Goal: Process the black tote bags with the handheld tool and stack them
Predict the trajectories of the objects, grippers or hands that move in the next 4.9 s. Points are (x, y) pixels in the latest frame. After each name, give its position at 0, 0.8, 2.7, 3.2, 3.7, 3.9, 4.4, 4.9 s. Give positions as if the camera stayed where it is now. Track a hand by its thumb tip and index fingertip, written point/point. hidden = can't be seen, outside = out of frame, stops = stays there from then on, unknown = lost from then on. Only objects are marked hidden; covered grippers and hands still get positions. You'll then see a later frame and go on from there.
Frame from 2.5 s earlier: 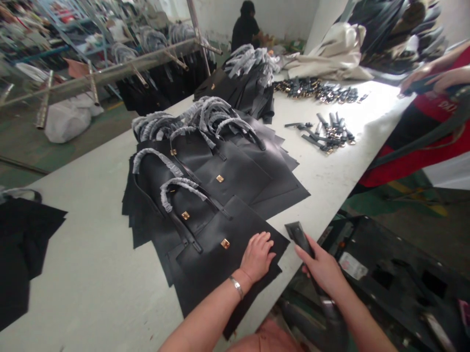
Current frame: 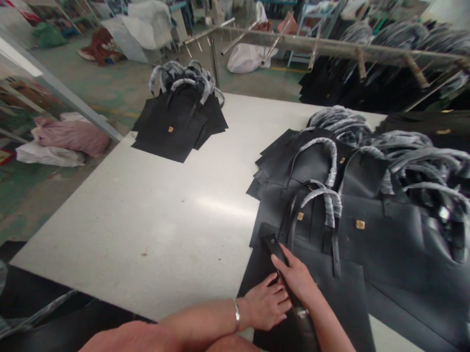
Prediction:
black handheld nozzle tool with hose: (279, 258) (285, 252) outside outside outside (375, 346) (397, 346) (390, 334)
black tote bag panel with gold clasp: (308, 301) (304, 305) hidden (312, 311) (309, 307) stops
left hand: (288, 318)/(288, 305) (287, 314)/(292, 303) outside outside/(343, 345) outside/(344, 341) outside/(344, 335) outside/(346, 336) outside/(345, 335)
right hand: (277, 259)/(278, 249) (289, 257)/(291, 243) outside outside outside/(370, 336) outside/(366, 326) (392, 348)/(386, 327) (389, 343)/(383, 323)

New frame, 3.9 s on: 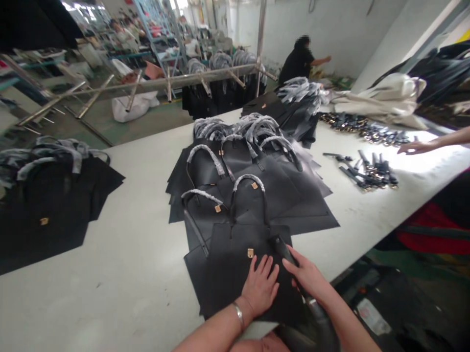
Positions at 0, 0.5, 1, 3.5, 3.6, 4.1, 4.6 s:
black handheld nozzle tool with hose: (288, 257) (292, 246) (286, 242) (315, 278) (309, 283) (275, 267) (256, 253)
black tote bag panel with gold clasp: (250, 269) (254, 270) (254, 271) (209, 277) (189, 285) (89, 313) (89, 313)
black tote bag panel with gold clasp: (196, 272) (196, 272) (196, 272) (196, 272) (196, 272) (234, 280) (243, 296)
left hand: (280, 286)/(279, 267) (280, 285)/(280, 266) (278, 284)/(279, 266) (158, 268)/(159, 261) (135, 277)/(134, 272) (223, 266)/(221, 251) (249, 286)/(246, 265)
right hand: (285, 262)/(284, 248) (286, 251)/(290, 238) (281, 250)/(287, 238) (312, 291)/(319, 273) (307, 298)/(314, 279) (273, 280)/(279, 261) (250, 257)/(254, 244)

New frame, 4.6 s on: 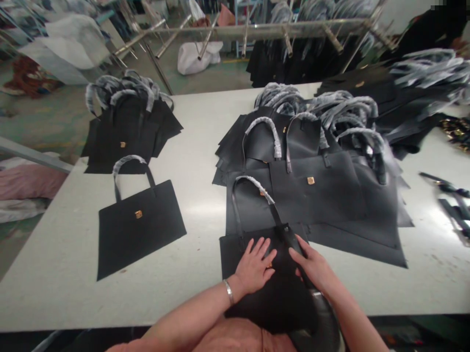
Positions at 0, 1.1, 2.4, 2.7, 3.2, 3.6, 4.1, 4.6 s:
black handheld nozzle tool with hose: (295, 248) (316, 245) (256, 252) (246, 255) (237, 257) (249, 253) (237, 260) (239, 259)
left hand: (275, 273)/(277, 253) (275, 269)/(277, 251) (259, 285)/(263, 273) (258, 285)/(259, 280) (258, 284)/(258, 284) (231, 257)/(236, 253) (226, 244)/(226, 243) (219, 231)/(223, 236)
right hand: (291, 250)/(292, 239) (309, 238)/(310, 230) (252, 257)/(257, 242) (242, 263)/(248, 245) (234, 262)/(236, 246) (244, 264)/(252, 245) (236, 270)/(242, 251) (240, 269)/(244, 251)

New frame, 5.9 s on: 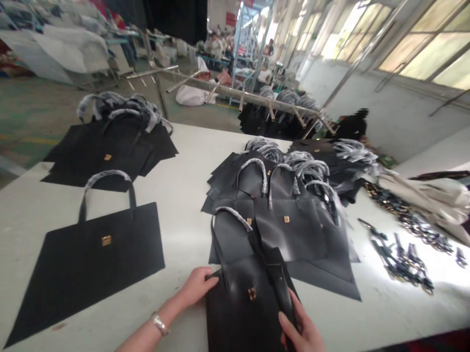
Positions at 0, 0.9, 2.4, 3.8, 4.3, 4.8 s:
black handheld nozzle tool with hose: (282, 291) (298, 324) (232, 289) hidden hidden (220, 278)
black tote bag panel with gold clasp: (248, 310) (237, 313) (240, 312) (169, 278) (138, 246) (132, 250)
left hand: (218, 279)/(212, 286) (241, 318)/(249, 303) (218, 318)/(223, 307) (137, 244)/(136, 244) (135, 220)/(135, 213) (186, 241)/(188, 230)
right hand: (282, 307)/(287, 290) (300, 340)/(297, 315) (230, 298)/(231, 279) unknown

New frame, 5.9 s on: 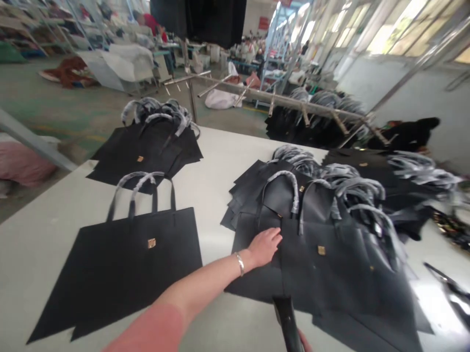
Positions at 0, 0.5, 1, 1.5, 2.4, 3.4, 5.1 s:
black handheld nozzle tool with hose: hidden outside outside outside outside (288, 338) hidden
black tote bag panel with gold clasp: (323, 269) (328, 273) outside outside outside (302, 340) (302, 340)
black tote bag panel with gold clasp: (261, 262) (270, 265) (236, 321) outside outside outside hidden
left hand: (277, 248)/(282, 239) (301, 260)/(307, 236) (266, 330)/(284, 293) outside outside outside/(269, 345) unknown

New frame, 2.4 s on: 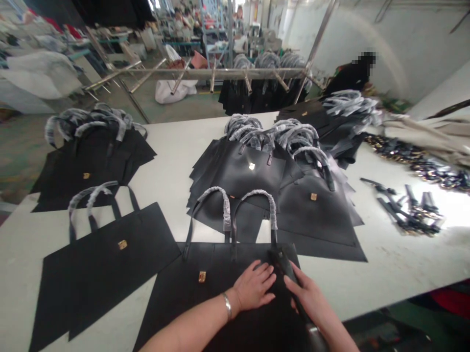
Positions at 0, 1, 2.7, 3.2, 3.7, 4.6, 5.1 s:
black handheld nozzle tool with hose: (286, 269) (249, 265) hidden hidden (230, 260) (229, 263) (223, 257)
black tote bag panel with gold clasp: (261, 296) (240, 257) stops
black tote bag panel with gold clasp: (197, 298) (192, 306) hidden (189, 309) (193, 301) (192, 305) (191, 305)
left hand: (275, 298)/(276, 276) (236, 294)/(240, 278) unknown
right hand: (284, 271)/(286, 261) (246, 272)/(250, 258) unknown

